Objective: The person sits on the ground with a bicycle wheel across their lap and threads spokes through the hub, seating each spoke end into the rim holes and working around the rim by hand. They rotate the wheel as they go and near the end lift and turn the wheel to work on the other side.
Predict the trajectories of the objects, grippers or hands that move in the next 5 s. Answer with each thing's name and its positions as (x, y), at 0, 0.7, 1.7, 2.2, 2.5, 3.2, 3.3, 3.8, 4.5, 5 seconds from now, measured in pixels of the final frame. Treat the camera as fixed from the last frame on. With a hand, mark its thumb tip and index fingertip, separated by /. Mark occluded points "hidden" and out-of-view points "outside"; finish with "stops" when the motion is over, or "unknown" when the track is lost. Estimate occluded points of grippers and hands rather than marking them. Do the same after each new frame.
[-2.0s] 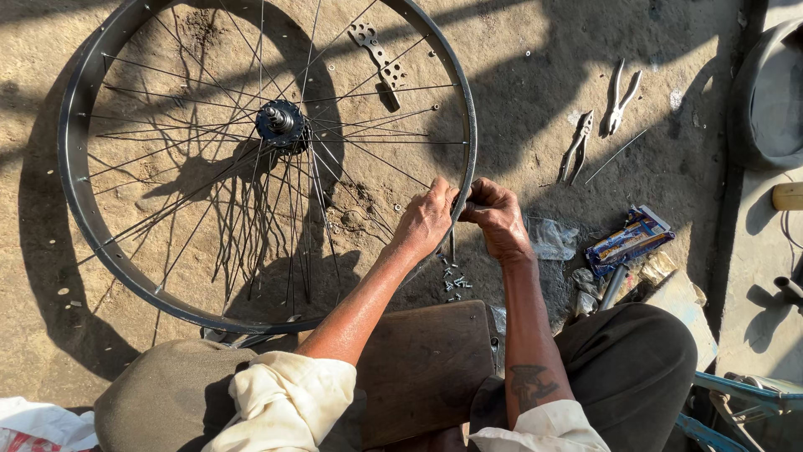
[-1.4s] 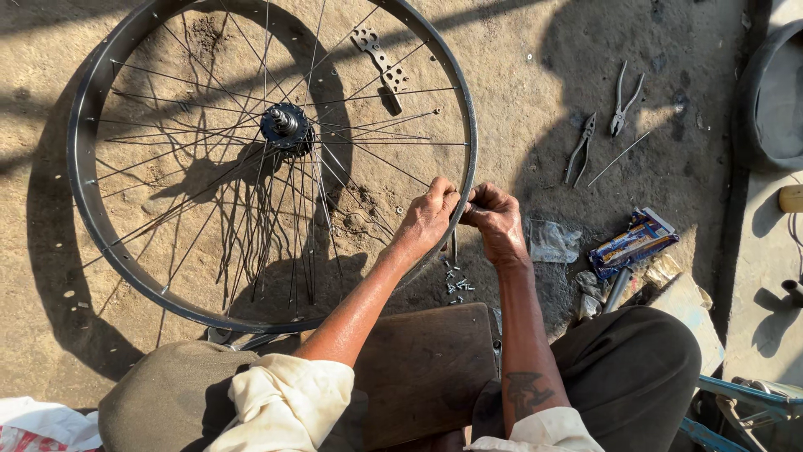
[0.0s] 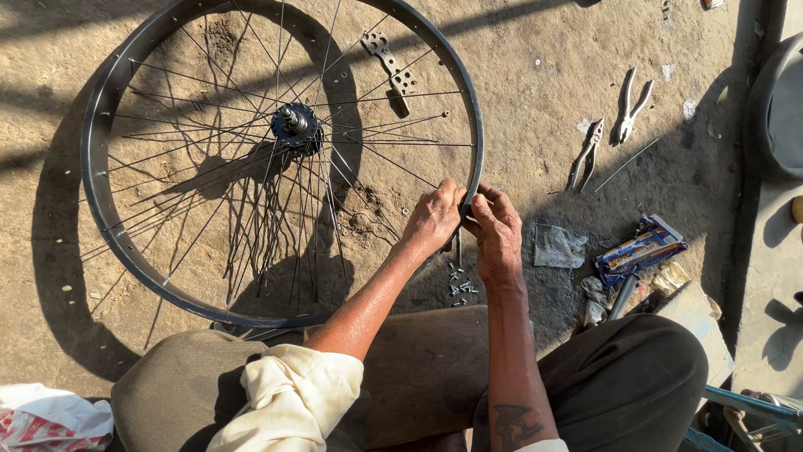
black spoked bicycle wheel: (289, 141) (292, 140) (295, 136) (298, 137) (298, 133) (300, 135) (302, 133) (315, 142) stops
left hand: (462, 192)/(453, 196) (458, 193)/(455, 196) (465, 191)/(460, 184) (459, 194)/(459, 189) (462, 191)/(458, 191) (462, 194)/(459, 194) (459, 193)/(458, 193) outside (97, 136)/(121, 189) (107, 148)/(127, 196)
right hand: (480, 198)/(475, 185) (472, 197)/(471, 181) (475, 189)/(481, 166) (467, 193)/(472, 172) (472, 190)/(476, 169) (470, 196)/(475, 176) (469, 194)/(478, 174) (475, 208)/(485, 189) (493, 157)/(484, 162) (483, 145)/(476, 156)

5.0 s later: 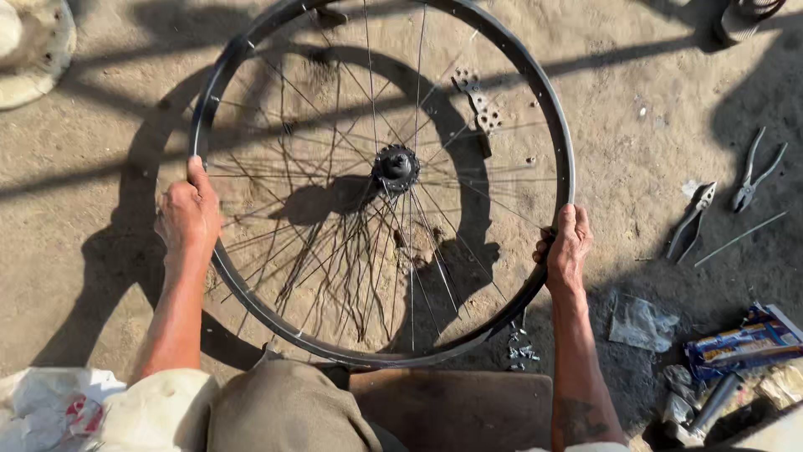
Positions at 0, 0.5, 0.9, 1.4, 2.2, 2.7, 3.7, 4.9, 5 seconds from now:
left hand: (204, 162)/(213, 206) (202, 161)/(218, 204) (203, 157)/(176, 154) (402, 186)/(390, 191) (399, 214)/(383, 221) (392, 212)/(366, 201) (379, 194)/(365, 201) (363, 198)/(351, 194) (359, 191)/(351, 185)
right hand: (568, 200)/(557, 210) (568, 216)/(556, 220) (560, 224)/(548, 224) (570, 247)/(563, 237) (527, 269)/(537, 255) (453, 212)/(451, 197) (400, 201)/(397, 207) (404, 293)/(399, 293) (391, 288)/(388, 286)

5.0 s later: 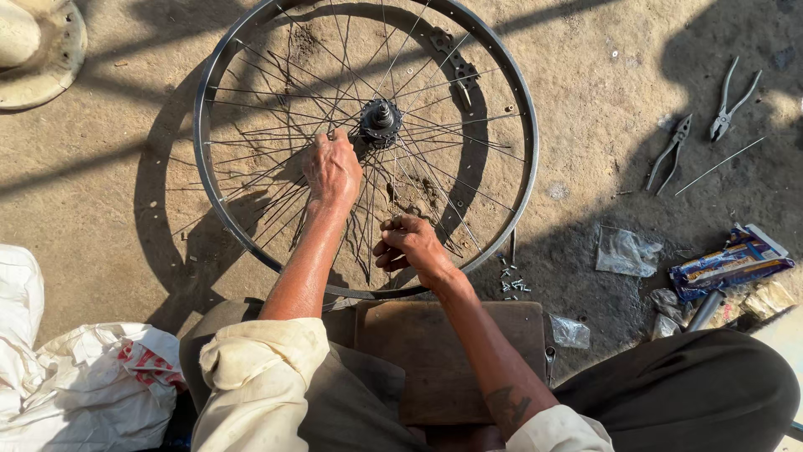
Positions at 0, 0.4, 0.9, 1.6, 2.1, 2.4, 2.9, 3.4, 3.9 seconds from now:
left hand: (351, 150)/(344, 145) (328, 128)/(331, 119) (326, 136)/(319, 127) (221, 124)/(227, 117) (265, 150)/(240, 151) (259, 160)/(247, 156) (429, 197)/(431, 208) (433, 205)/(423, 190) (450, 233)/(437, 244)
right hand: (387, 230)/(385, 231) (380, 254)/(387, 251) (432, 248)/(439, 248) (459, 230)/(461, 228) (467, 223)/(467, 219) (463, 221)/(464, 219) (449, 225)/(446, 223) (429, 239)/(437, 231) (461, 226)/(445, 216)

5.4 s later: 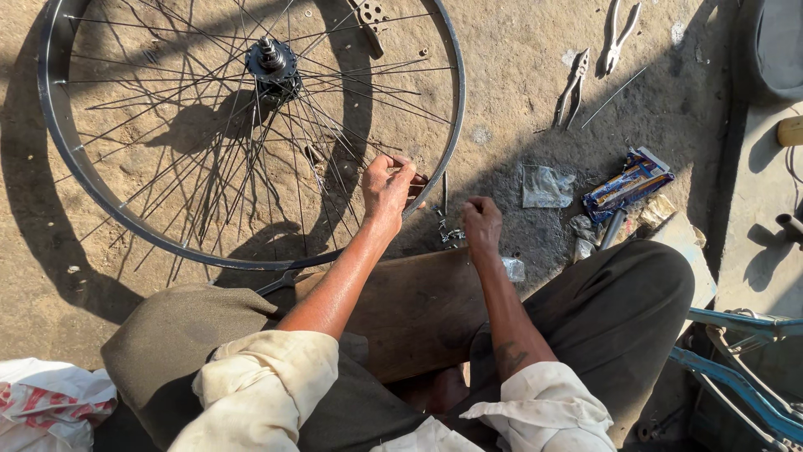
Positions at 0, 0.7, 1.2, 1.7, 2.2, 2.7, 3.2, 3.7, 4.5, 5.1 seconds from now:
left hand: (411, 164)/(409, 161) (415, 162)/(415, 161) (419, 160)/(415, 156) (417, 162)/(411, 158) (417, 161)/(412, 159) (416, 163)/(410, 157) (418, 160)/(406, 165) (421, 169)/(420, 173) (431, 163)/(424, 168) (433, 161)/(425, 167)
right hand: (468, 206)/(466, 204) (445, 175)/(447, 168) (438, 181)/(439, 178) (440, 181)/(438, 174) (440, 178)/(437, 178) (440, 174)/(439, 170) (436, 179)/(437, 173) stops

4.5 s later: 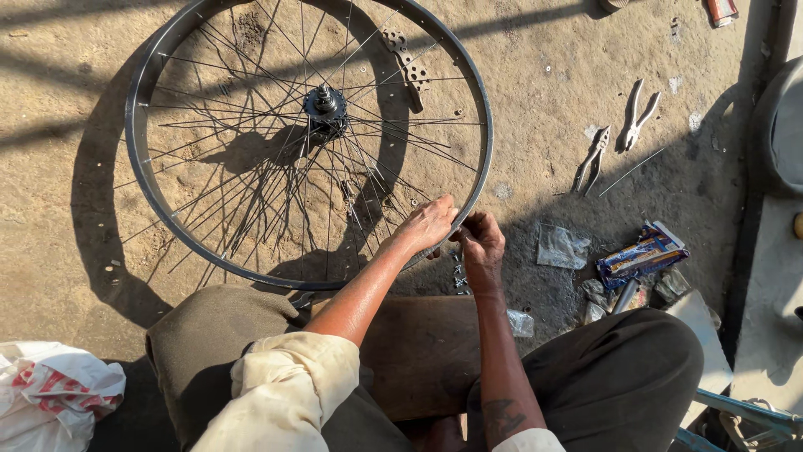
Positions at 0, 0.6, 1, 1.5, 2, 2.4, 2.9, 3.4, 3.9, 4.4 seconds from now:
left hand: (455, 210)/(447, 214) (456, 209)/(448, 213) (457, 209)/(447, 218) (458, 206)/(450, 214) (457, 205)/(451, 218) (457, 204)/(449, 215) (457, 200)/(452, 216) (457, 198)/(450, 214) (458, 201)/(447, 207) (389, 192)/(387, 202)
right hand: (460, 225)/(461, 221) (458, 222)/(456, 223) (457, 225)/(460, 222) (459, 222)/(463, 215) (469, 258)/(469, 254) (452, 259)/(459, 254) (463, 262)/(465, 256) (471, 227)/(464, 232) (463, 225)/(453, 229) (472, 213)/(464, 219)

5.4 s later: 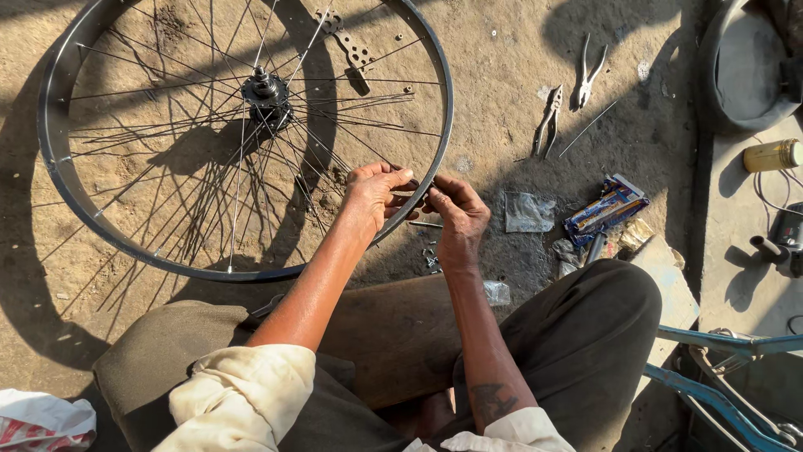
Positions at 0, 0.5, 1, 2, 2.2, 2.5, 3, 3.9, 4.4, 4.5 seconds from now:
left hand: (410, 169)/(404, 173) (409, 172)/(403, 178) (408, 173)/(405, 176) (409, 176)/(404, 176) (409, 175)/(404, 177) (409, 177)/(403, 178) (408, 180)/(403, 182) (412, 184)/(410, 196) (414, 189)/(413, 195) (421, 177)/(414, 183)
right hand: (438, 192)/(437, 180) (425, 197)/(426, 192) (423, 194)/(424, 190) (424, 194)/(425, 192) (423, 194)/(424, 193) (422, 191)/(424, 191) (422, 193)/(425, 191) (419, 201)/(423, 198) stops

